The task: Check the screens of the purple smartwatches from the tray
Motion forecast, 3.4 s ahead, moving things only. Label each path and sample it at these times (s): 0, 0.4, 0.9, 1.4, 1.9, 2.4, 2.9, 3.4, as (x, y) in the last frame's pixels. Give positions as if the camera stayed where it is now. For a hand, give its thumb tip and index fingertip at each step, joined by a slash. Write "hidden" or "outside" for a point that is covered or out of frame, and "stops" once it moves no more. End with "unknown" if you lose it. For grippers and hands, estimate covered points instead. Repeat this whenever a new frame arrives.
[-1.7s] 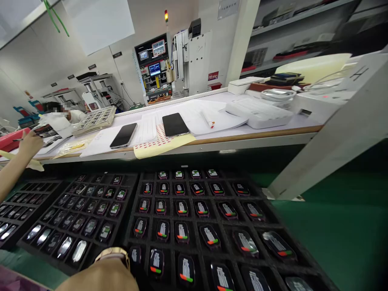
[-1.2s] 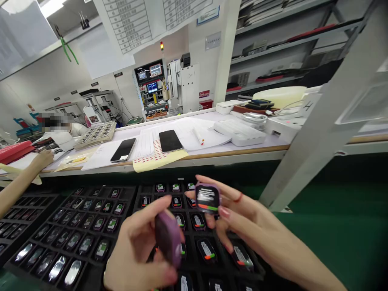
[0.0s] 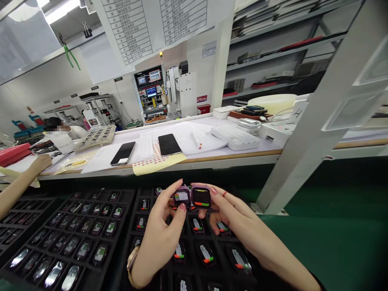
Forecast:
purple smartwatch: (181, 197) (179, 196) (180, 196) (179, 196) (178, 196) (178, 196) (177, 195) (170, 194)
purple smartwatch: (201, 196) (203, 196) (200, 197) (200, 196) (201, 197) (201, 196) (201, 199) (213, 209)
left hand: (184, 203)/(181, 181) (183, 202)/(179, 181) (183, 202)/(179, 181) (184, 201)/(177, 180) (183, 202)/(177, 181) (182, 202)/(177, 181) (182, 202)/(176, 179) (179, 203)/(168, 177)
right hand: (208, 187)/(192, 186) (211, 184)/(192, 184) (206, 189)/(191, 185) (199, 202)/(190, 183) (197, 203)/(189, 184) (199, 200)/(191, 184) (198, 200)/(190, 187) (211, 216)/(206, 197)

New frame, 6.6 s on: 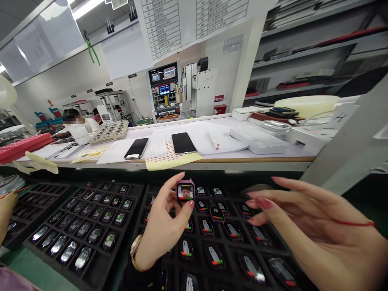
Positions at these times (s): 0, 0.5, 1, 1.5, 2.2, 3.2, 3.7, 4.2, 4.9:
purple smartwatch: (185, 191) (218, 209) (223, 217) (222, 216) (219, 216) (224, 217) (225, 221) (219, 213) (218, 213)
left hand: (190, 201)/(182, 174) (222, 227)/(216, 188) (229, 234)/(221, 191) (229, 232)/(219, 190) (227, 231)/(218, 191) (229, 235)/(225, 194) (230, 238)/(233, 198) (224, 229)/(219, 189) (220, 227)/(220, 189)

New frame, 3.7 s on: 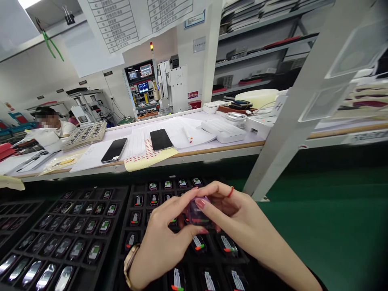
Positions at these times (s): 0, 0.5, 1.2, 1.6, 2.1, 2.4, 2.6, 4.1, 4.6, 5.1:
purple smartwatch: (198, 212) (193, 205) (192, 206) (192, 207) (192, 205) (171, 192) (174, 201) (179, 204) (179, 204) hidden
purple smartwatch: (152, 186) (152, 186) (152, 186) (152, 186) (152, 186) (152, 186) (152, 186) (152, 183) (154, 179) (170, 186)
purple smartwatch: (196, 181) (196, 181) (196, 181) (196, 181) (196, 181) (196, 181) (196, 181) (193, 182) (198, 187) (208, 223)
left hand: (204, 227)/(202, 189) (198, 219)/(189, 183) (194, 218)/(190, 182) (197, 219)/(190, 183) (194, 216)/(189, 182) (177, 204)/(166, 177) (179, 210)/(173, 189) (158, 184)/(156, 182) (155, 180)/(155, 176) (164, 193)/(168, 183)
right hand: (193, 195)/(195, 201) (193, 207)/(182, 188) (191, 205)/(180, 193) (195, 219)/(183, 193) (196, 211)/(181, 187) (223, 191)/(208, 173) (230, 187)/(214, 174) (188, 180)/(190, 179) (192, 184)/(193, 185) (198, 200)/(192, 198)

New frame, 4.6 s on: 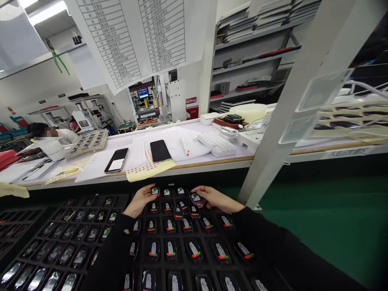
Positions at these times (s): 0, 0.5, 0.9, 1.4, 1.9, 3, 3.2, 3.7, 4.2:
purple smartwatch: (155, 191) (170, 208) (184, 208) (191, 207) (193, 213) (165, 212) (165, 210) (154, 203) (165, 198)
purple smartwatch: (196, 197) (203, 235) (203, 235) (203, 235) (203, 235) (203, 232) (200, 216) (185, 199) (192, 200)
left hand: (156, 190)/(156, 185) (164, 206)/(168, 196) (177, 207)/(181, 192) (178, 220)/(188, 205) (191, 235)/(192, 202) (186, 225)/(179, 199) (183, 220)/(176, 196) (166, 200)/(162, 190) (172, 203)/(171, 191)
right hand: (190, 193)/(192, 194) (195, 212)/(190, 208) (190, 209)/(189, 209) (192, 212)/(197, 219) (201, 204)/(206, 205) (202, 240)/(196, 223) (193, 224)/(192, 208) (182, 193)/(179, 187) (187, 198)/(183, 192)

